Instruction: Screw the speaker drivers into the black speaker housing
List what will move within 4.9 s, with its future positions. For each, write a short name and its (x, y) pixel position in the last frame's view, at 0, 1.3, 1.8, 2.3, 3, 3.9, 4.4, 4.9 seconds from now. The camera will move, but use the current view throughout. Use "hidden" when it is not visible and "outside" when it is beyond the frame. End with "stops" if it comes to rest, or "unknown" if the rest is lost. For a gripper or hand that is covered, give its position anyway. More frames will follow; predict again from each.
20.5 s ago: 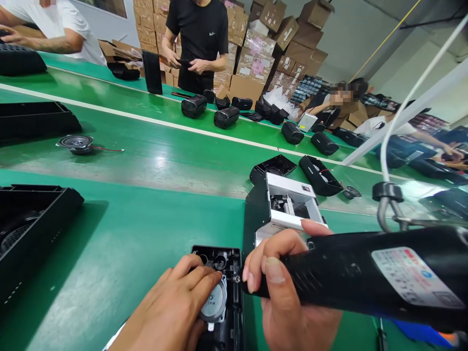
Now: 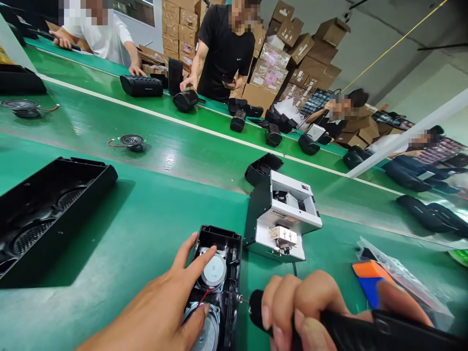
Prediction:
black electric screwdriver: hidden (343, 281) (299, 295) outside (391, 326) (362, 310) (291, 280) outside
black speaker housing with drivers: (214, 291) (214, 298) (207, 288) (212, 289) (219, 290) (220, 289) (211, 272) (216, 272)

